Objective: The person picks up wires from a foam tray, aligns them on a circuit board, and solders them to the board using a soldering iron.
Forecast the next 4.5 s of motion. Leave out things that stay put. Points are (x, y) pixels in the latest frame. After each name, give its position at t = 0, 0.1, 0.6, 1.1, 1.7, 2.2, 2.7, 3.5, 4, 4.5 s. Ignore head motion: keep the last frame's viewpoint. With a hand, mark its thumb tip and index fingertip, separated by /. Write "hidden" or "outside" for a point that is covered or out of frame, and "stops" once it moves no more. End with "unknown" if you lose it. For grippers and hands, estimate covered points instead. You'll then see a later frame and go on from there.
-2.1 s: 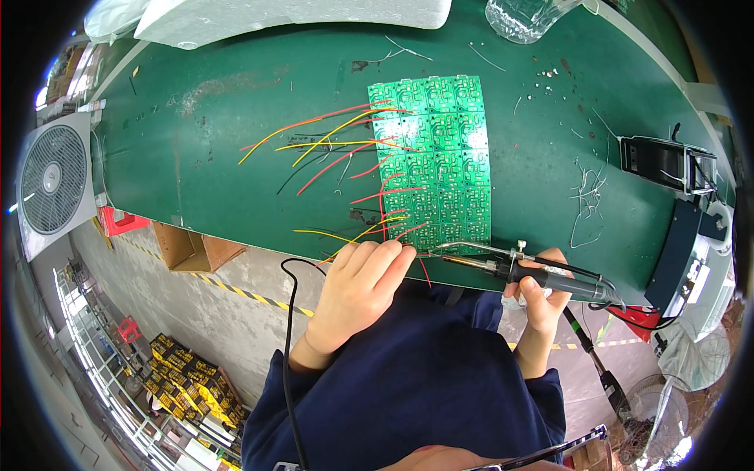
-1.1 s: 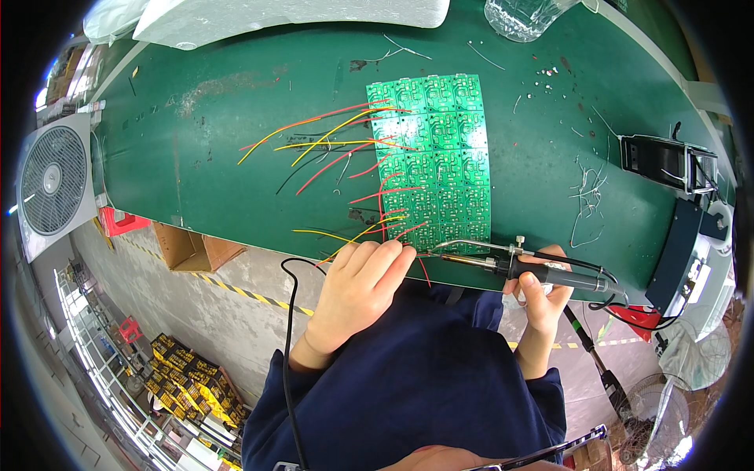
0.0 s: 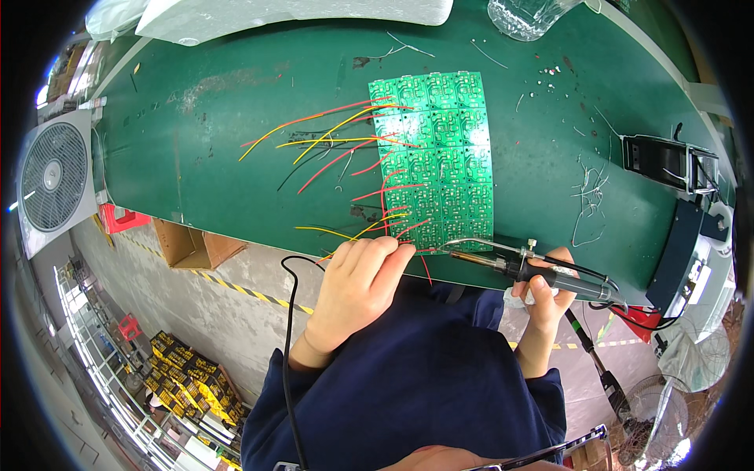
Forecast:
short red wire: (421, 251) (421, 251) (418, 253) (418, 253) (418, 253) (418, 253) (418, 253) (410, 269) (421, 257) (422, 255)
black wire: hidden hidden hidden hidden hidden (261, 182) (249, 195) stops
left hand: (395, 259)/(408, 248) (394, 260)/(403, 250) (372, 261)/(369, 252) (325, 250)/(325, 240) (259, 214)/(252, 202) (255, 193)/(252, 184) (374, 256)/(372, 242) (393, 267)/(399, 263) (400, 266)/(409, 256) (400, 264)/(409, 255)
right hand: (533, 279)/(534, 263) (532, 280)/(534, 264) (532, 282)/(533, 265) (538, 283)/(537, 266) (544, 282)/(543, 263) (544, 279)/(542, 262) (546, 281)/(543, 262) (554, 281)/(546, 260) (538, 284)/(539, 267) (529, 282)/(532, 268)

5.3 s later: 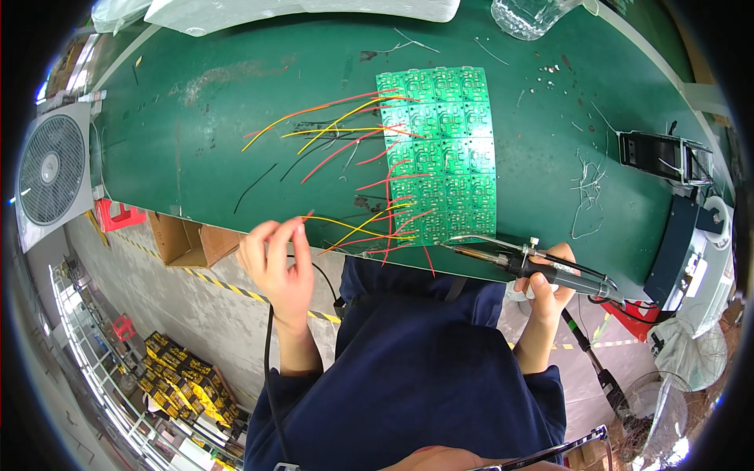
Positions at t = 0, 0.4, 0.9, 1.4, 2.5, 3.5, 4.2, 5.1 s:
soldering iron with solder feeder: (543, 273) (541, 274) (541, 274) (541, 281) (538, 286) (540, 284) (540, 286) (535, 289)
short red wire: (306, 217) (264, 192) stops
left hand: (301, 229)/(297, 223) (263, 202)/(259, 197) (274, 216)/(266, 208) (416, 259)/(432, 251) (417, 248)/(431, 259) (411, 265)/(424, 256) (417, 257)/(430, 253) (420, 249)/(431, 253)
right hand: (532, 274)/(538, 263) (530, 276)/(537, 266) (529, 276)/(537, 265) (527, 285)/(536, 270) (536, 290)/(535, 273) (543, 287)/(541, 270) (540, 288)/(539, 271) (530, 291)/(533, 276)

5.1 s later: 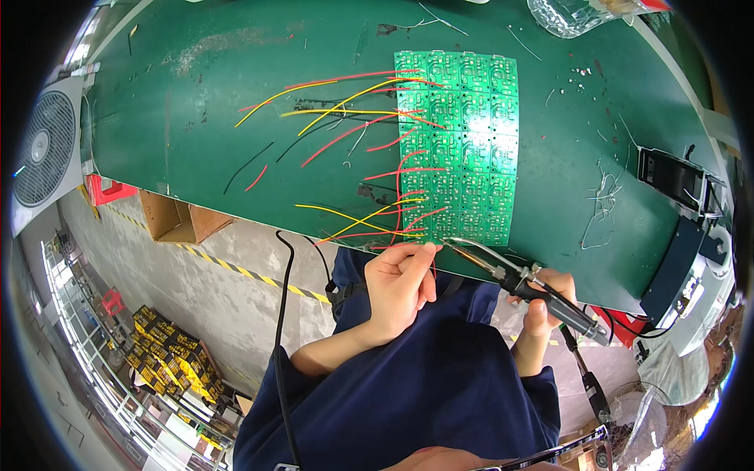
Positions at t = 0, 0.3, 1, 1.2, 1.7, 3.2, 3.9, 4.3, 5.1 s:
black wire: (245, 165) (245, 165) (245, 165) (245, 165) (245, 165) (260, 147) (240, 184) (403, 263) (428, 241)
right hand: (536, 300)/(539, 283) (541, 303)/(542, 286) (540, 303)/(541, 285) (553, 303)/(549, 278) (531, 295)/(543, 277) stops

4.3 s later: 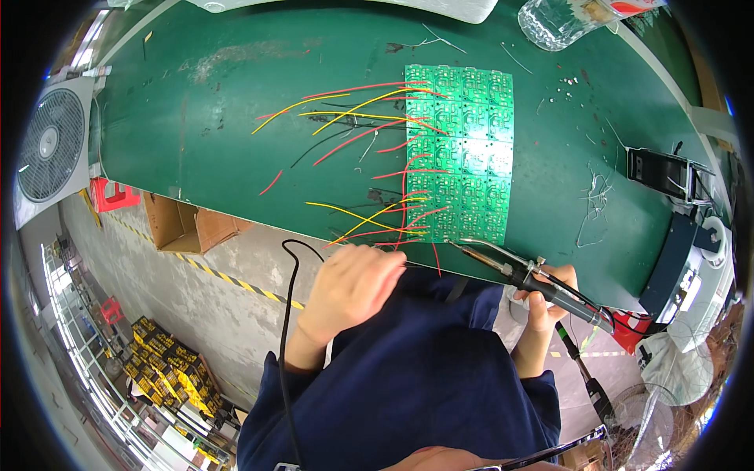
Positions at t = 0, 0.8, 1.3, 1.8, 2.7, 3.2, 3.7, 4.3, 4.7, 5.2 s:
black wire: (410, 264) (434, 243) (433, 243) (421, 243) (436, 242) stops
left hand: (390, 265)/(394, 253) (407, 254)/(419, 242) (408, 255)/(419, 240) (396, 249)/(402, 239) (411, 248)/(419, 239) stops

